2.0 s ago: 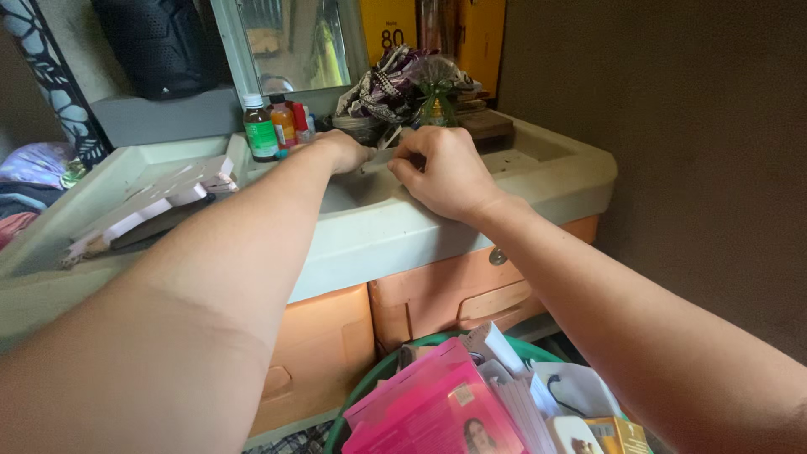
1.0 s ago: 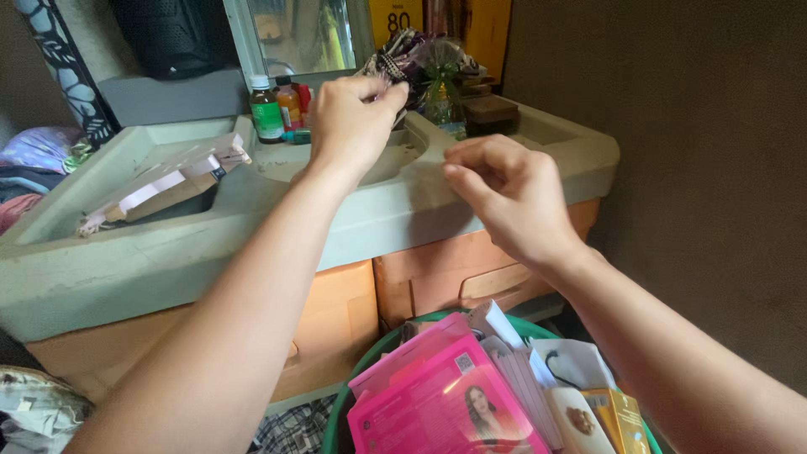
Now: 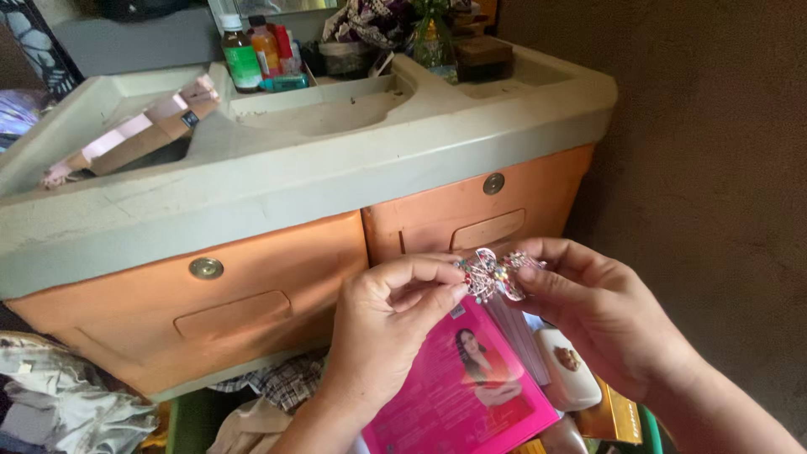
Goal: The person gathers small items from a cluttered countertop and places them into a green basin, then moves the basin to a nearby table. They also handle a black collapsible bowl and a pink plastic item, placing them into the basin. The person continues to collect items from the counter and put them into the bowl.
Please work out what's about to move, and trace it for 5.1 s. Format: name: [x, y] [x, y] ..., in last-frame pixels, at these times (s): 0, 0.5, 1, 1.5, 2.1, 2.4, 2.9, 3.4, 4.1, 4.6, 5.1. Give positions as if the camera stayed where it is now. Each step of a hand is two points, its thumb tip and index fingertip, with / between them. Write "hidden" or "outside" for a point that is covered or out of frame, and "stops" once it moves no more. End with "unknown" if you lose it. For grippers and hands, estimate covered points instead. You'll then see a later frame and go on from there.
jeweled metal hair clip: [497, 272] [547, 313] [613, 401] [613, 436] outside [587, 315] [539, 298] stops
left hand: [460, 292]/[463, 278] [483, 322]/[472, 293] [492, 342]/[475, 293] [489, 340]/[474, 291] [488, 338]/[473, 292] [490, 341]/[474, 293] [490, 341]/[474, 293] [492, 341]/[474, 288] [488, 341]/[471, 285] [483, 351]/[470, 285] [480, 355]/[462, 293]
right hand: [534, 267]/[515, 256] [598, 303]/[582, 298] [637, 364]/[615, 352] [639, 400]/[612, 381] [657, 406]/[629, 388] [658, 299]/[638, 293] [575, 309]/[578, 305] [563, 308]/[553, 285] [562, 310]/[560, 271] [545, 323]/[539, 285] [551, 318]/[551, 279]

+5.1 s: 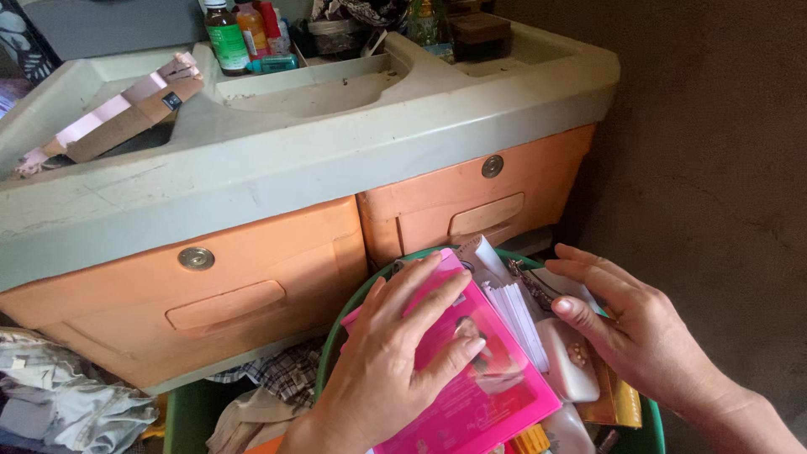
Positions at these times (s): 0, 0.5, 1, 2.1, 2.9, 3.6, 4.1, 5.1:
green plastic basin of toiletries: [490, 380] [490, 380] [490, 380] [490, 380] [489, 387] stops
left hand: [478, 341]/[458, 279] [444, 406]/[439, 307] outside/[432, 347] [416, 418]/[416, 321] outside/[418, 339] [409, 418]/[383, 301] [415, 417]/[387, 298] [410, 414]/[374, 309]
right hand: [549, 302]/[549, 263] [554, 308]/[558, 265] [543, 312]/[541, 266] [546, 306]/[558, 255] [554, 304]/[556, 275] [551, 301]/[560, 283] [564, 313]/[560, 280] [559, 318]/[563, 278]

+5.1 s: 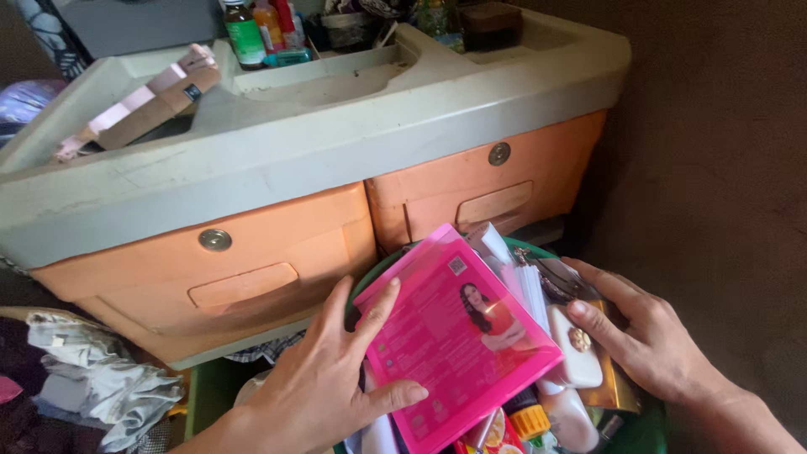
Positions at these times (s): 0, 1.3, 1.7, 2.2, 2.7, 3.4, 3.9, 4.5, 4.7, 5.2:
green plastic basin of toiletries: [494, 373] [500, 371] [500, 372] [498, 375] [522, 379] [539, 376] [540, 371] [545, 362] [539, 366] [500, 403]
pink plastic box: [455, 338] [458, 335] [456, 336] [457, 335] [481, 332] [492, 329] [496, 328] [503, 317] [501, 315] [491, 307]
left hand: [416, 389]/[385, 292] [418, 388]/[385, 283] [422, 396]/[391, 284] [432, 393]/[388, 287] [452, 389]/[416, 276] [463, 383]/[418, 277] [468, 379]/[420, 279] [467, 360]/[439, 260] [464, 355]/[442, 256] [433, 338]/[444, 243]
right hand: [567, 304]/[574, 267] [568, 308]/[575, 268] [570, 313]/[582, 269] [566, 306]/[582, 271] [595, 307]/[611, 275] [606, 313]/[624, 277] [611, 318]/[625, 286] [628, 317]/[652, 290] [638, 326]/[668, 299] [647, 356]/[694, 329]

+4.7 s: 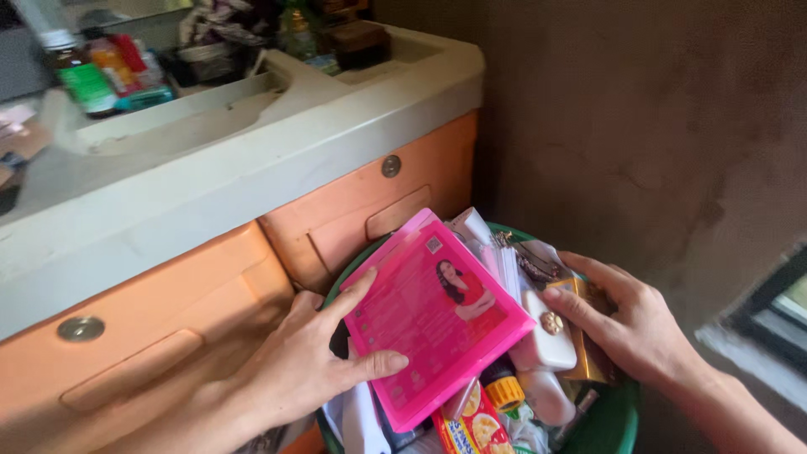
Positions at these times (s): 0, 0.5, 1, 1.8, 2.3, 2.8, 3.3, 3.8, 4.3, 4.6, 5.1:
green plastic basin of toiletries: [475, 356] [456, 398] outside outside hidden hidden hidden hidden hidden hidden hidden
pink plastic box: [432, 317] [420, 313] [469, 351] outside hidden hidden hidden hidden hidden hidden hidden
left hand: [405, 368]/[364, 273] [370, 361]/[363, 259] [391, 399]/[417, 269] outside unknown
right hand: [548, 293]/[565, 262] [559, 320]/[589, 283] [657, 415]/[694, 360] unknown

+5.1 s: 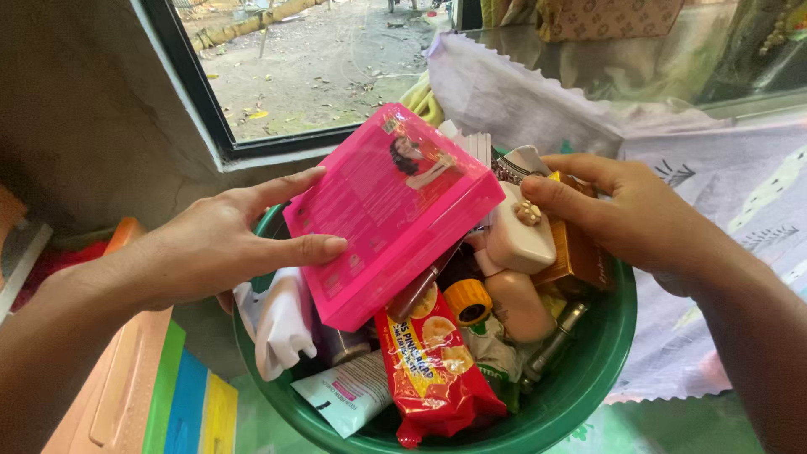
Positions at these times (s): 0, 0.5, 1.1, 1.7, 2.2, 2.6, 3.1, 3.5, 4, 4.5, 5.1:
green plastic basin of toiletries: [435, 315] [423, 302] [451, 230] [515, 162] [616, 104] [645, 81] [641, 71] [660, 54] outside outside outside
pink plastic box: [391, 212] [377, 193] [402, 105] [474, 40] outside outside outside outside outside outside outside
clear plastic cup of cosmetics: [763, 35] [763, 35] [763, 35] [763, 35] [763, 35] [763, 35] [763, 35] [763, 35] outside outside outside
left hand: [340, 254]/[309, 175] [320, 230]/[294, 156] [339, 126]/[322, 67] [396, 53]/[393, 6] outside outside outside outside [599, 14]/outside [625, 14]/outside outside
right hand: [532, 186]/[533, 173] [535, 164]/[524, 171] [594, 66]/[578, 126] outside/[642, 44] outside/[772, 5] outside outside outside outside outside outside

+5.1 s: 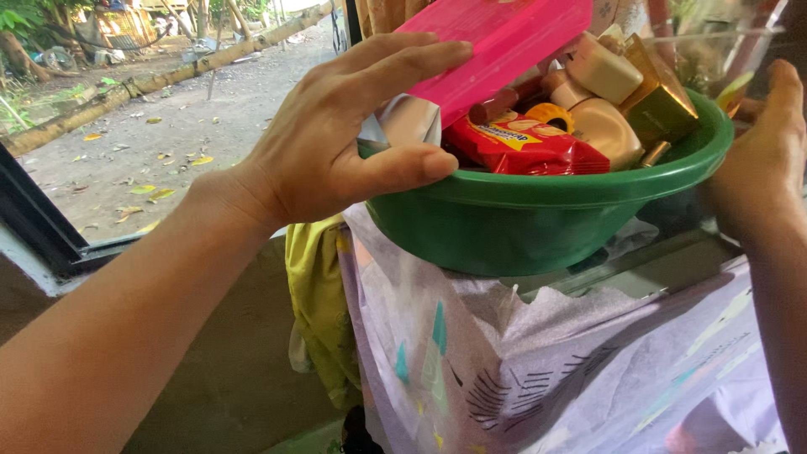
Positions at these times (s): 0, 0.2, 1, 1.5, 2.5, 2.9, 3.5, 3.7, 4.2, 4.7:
green plastic basin of toiletries: [536, 174] [534, 169] [585, 149] [618, 151] [678, 185] [678, 185] hidden hidden hidden hidden
pink plastic box: [494, 44] [492, 40] [528, 29] [557, 33] [573, 68] [573, 68] hidden hidden hidden hidden
clear plastic cup of cosmetics: [712, 76] [704, 66] [744, 74] [749, 88] hidden hidden hidden hidden hidden hidden
left hand: [443, 169]/[447, 53] [443, 168]/[447, 57] [525, 149]/[510, 38] [568, 157]/[556, 49] [628, 189]/[606, 68] [502, 357]/[449, 180] unknown
right hand: [684, 124]/[764, 66] [690, 127]/[757, 81] [690, 125]/[743, 84] outside/[790, 48] [757, 118]/[705, 110] [525, 292]/[530, 248] unknown

